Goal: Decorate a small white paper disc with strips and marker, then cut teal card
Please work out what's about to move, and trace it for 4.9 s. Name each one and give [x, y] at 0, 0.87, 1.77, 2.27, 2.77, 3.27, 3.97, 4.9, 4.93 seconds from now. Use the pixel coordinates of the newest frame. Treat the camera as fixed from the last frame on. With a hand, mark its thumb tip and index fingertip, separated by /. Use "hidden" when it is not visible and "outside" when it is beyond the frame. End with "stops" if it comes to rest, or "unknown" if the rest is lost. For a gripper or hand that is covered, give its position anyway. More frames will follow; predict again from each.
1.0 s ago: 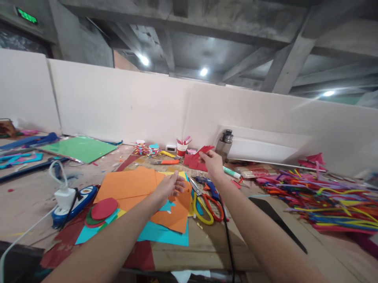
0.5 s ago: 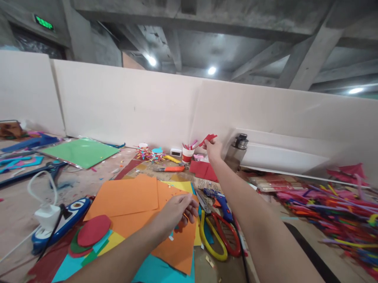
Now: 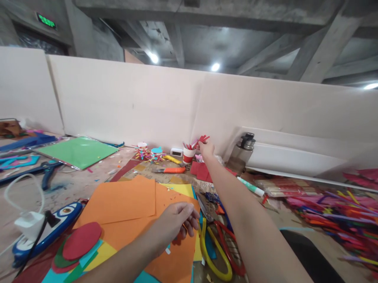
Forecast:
bunch of red paper strips: [203, 140] hidden [192, 146] stops
left hand: [196, 202]/[198, 218] [195, 204]/[195, 217] [153, 167]/[152, 182] [159, 170]/[157, 184] [161, 170]/[159, 184] [161, 171]/[159, 185] [151, 163]/[149, 177] [160, 199]/[158, 201] [160, 199]/[157, 202]

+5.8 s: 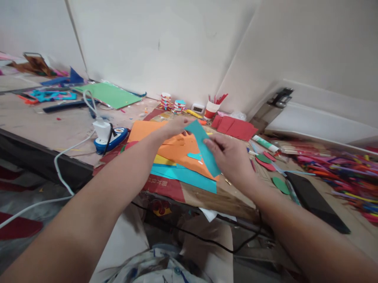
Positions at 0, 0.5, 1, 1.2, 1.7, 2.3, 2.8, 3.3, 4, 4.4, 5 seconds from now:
teal card strip: [204, 147] [200, 123] [189, 117] [190, 118] [197, 123] [198, 140] [182, 122] [184, 119] [183, 115] [187, 110] [184, 115]
teal card strip: hidden hidden [187, 175] [184, 179] [207, 184] [198, 140] [182, 122] [184, 119] [183, 115] [187, 110] [184, 115]
long teal card strip: hidden hidden hidden hidden hidden hidden hidden [174, 173] [170, 171] [169, 168] [167, 182]
right hand: [205, 141]/[204, 149] [203, 129]/[205, 126] [177, 196]/[177, 183] [179, 201]/[177, 192] [193, 175]/[191, 179] [208, 121]/[208, 121] [181, 188]/[179, 173] [184, 190]/[184, 181] [193, 179]/[192, 181] [191, 172]/[186, 170] [170, 203]/[175, 191]

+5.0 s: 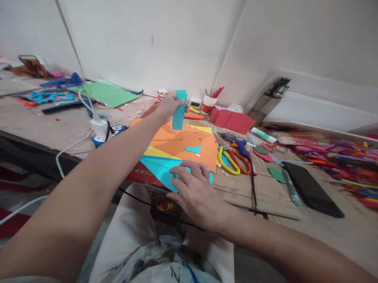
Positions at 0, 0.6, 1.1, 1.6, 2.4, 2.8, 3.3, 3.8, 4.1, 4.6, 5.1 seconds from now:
teal card strip: [179, 110] [187, 126] [184, 118] [189, 119] [160, 108] [169, 127] [169, 139] hidden hidden hidden hidden
teal card strip: [179, 110] [187, 126] [184, 118] [189, 119] [160, 108] [169, 127] [169, 139] hidden hidden hidden hidden
long teal card strip: [164, 175] [199, 128] [203, 112] [197, 103] [160, 92] [173, 121] [181, 137] stops
small teal card piece: hidden hidden hidden hidden hidden [190, 141] [209, 136] [207, 127] [195, 122] stops
narrow teal card scrap: hidden hidden hidden hidden hidden hidden [195, 149] [195, 149] [195, 149] [196, 149] [203, 139]
left hand: [186, 100]/[187, 100] [198, 116]/[198, 119] [184, 102]/[190, 101] [198, 96]/[197, 97] [163, 87]/[162, 88] [180, 120]/[175, 113] [190, 119]/[183, 121] [209, 126]/[204, 131] [196, 118]/[195, 122] [197, 123]/[195, 123] [195, 122]/[195, 123]
right hand: [168, 194]/[173, 183] [223, 118]/[225, 120] [212, 125]/[219, 123] [199, 120]/[206, 114] [149, 145]/[150, 142] [193, 141]/[196, 139] [210, 135]/[209, 134] [207, 133]/[206, 133] [197, 145]/[196, 141] [199, 149]/[196, 150] [204, 142]/[205, 143]

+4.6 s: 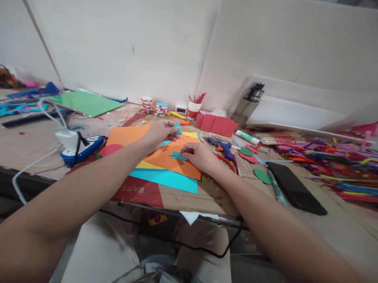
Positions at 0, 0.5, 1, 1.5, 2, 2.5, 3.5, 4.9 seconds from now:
small teal card piece: [178, 128] [177, 128] [184, 135] [187, 139] [186, 138] [185, 138] [180, 132] [179, 132]
narrow teal card scrap: [179, 156] [185, 145] [191, 137] [191, 137] [192, 136] [192, 137] hidden [186, 165]
left hand: [179, 128]/[177, 129] [178, 128]/[177, 129] [187, 136]/[182, 135] [190, 137]/[187, 138] [188, 136]/[184, 138] [187, 137]/[182, 138] [182, 133]/[179, 133] [182, 131]/[179, 133]
right hand: [183, 155]/[181, 157] [188, 147]/[189, 149] [191, 140]/[192, 143] [191, 140]/[192, 142] [192, 139]/[194, 142] [192, 140]/[193, 142] [183, 158]/[182, 159] [184, 155]/[185, 155]

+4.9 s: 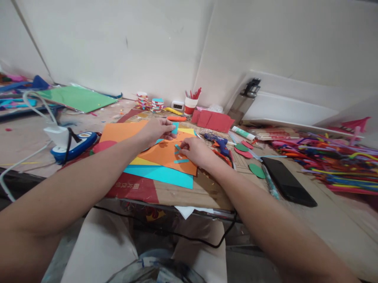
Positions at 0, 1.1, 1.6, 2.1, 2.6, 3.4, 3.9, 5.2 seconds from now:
small teal card piece: [175, 127] [184, 136] [185, 132] [185, 130] [187, 125] [186, 125] [186, 130] [185, 125]
left hand: [178, 127]/[175, 129] [187, 140]/[185, 139] [185, 138]/[185, 135] [185, 136]/[186, 132] [185, 128]/[180, 127] [181, 126]/[180, 128] [183, 130]/[181, 132] [186, 126]/[183, 129]
right hand: [180, 151]/[181, 151] [189, 135]/[189, 130] [188, 134]/[189, 129] [188, 132]/[191, 133] [187, 132]/[189, 130] [191, 126]/[192, 132] [189, 128]/[192, 134] [192, 125]/[190, 131]

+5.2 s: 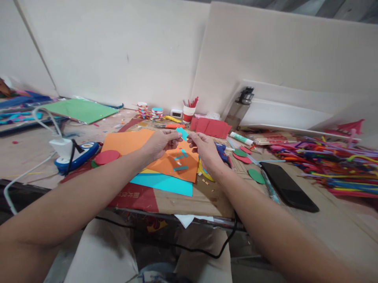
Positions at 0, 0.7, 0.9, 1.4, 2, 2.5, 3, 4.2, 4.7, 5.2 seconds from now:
yellow and red scissors: [209, 168] [209, 168] [209, 168] [209, 168] [209, 168] [208, 164] [214, 144] [201, 154] stops
left hand: [184, 134]/[181, 137] [188, 140]/[185, 142] [187, 139]/[184, 142] [186, 138]/[182, 142] [180, 133]/[177, 136] [178, 132]/[175, 135] stops
right hand: [190, 133]/[188, 139] [185, 138]/[189, 144] [184, 137]/[189, 145] [185, 137]/[188, 144] [193, 135]/[192, 143] [213, 167]/[213, 161] [207, 156]/[206, 143] [193, 153]/[193, 157] stops

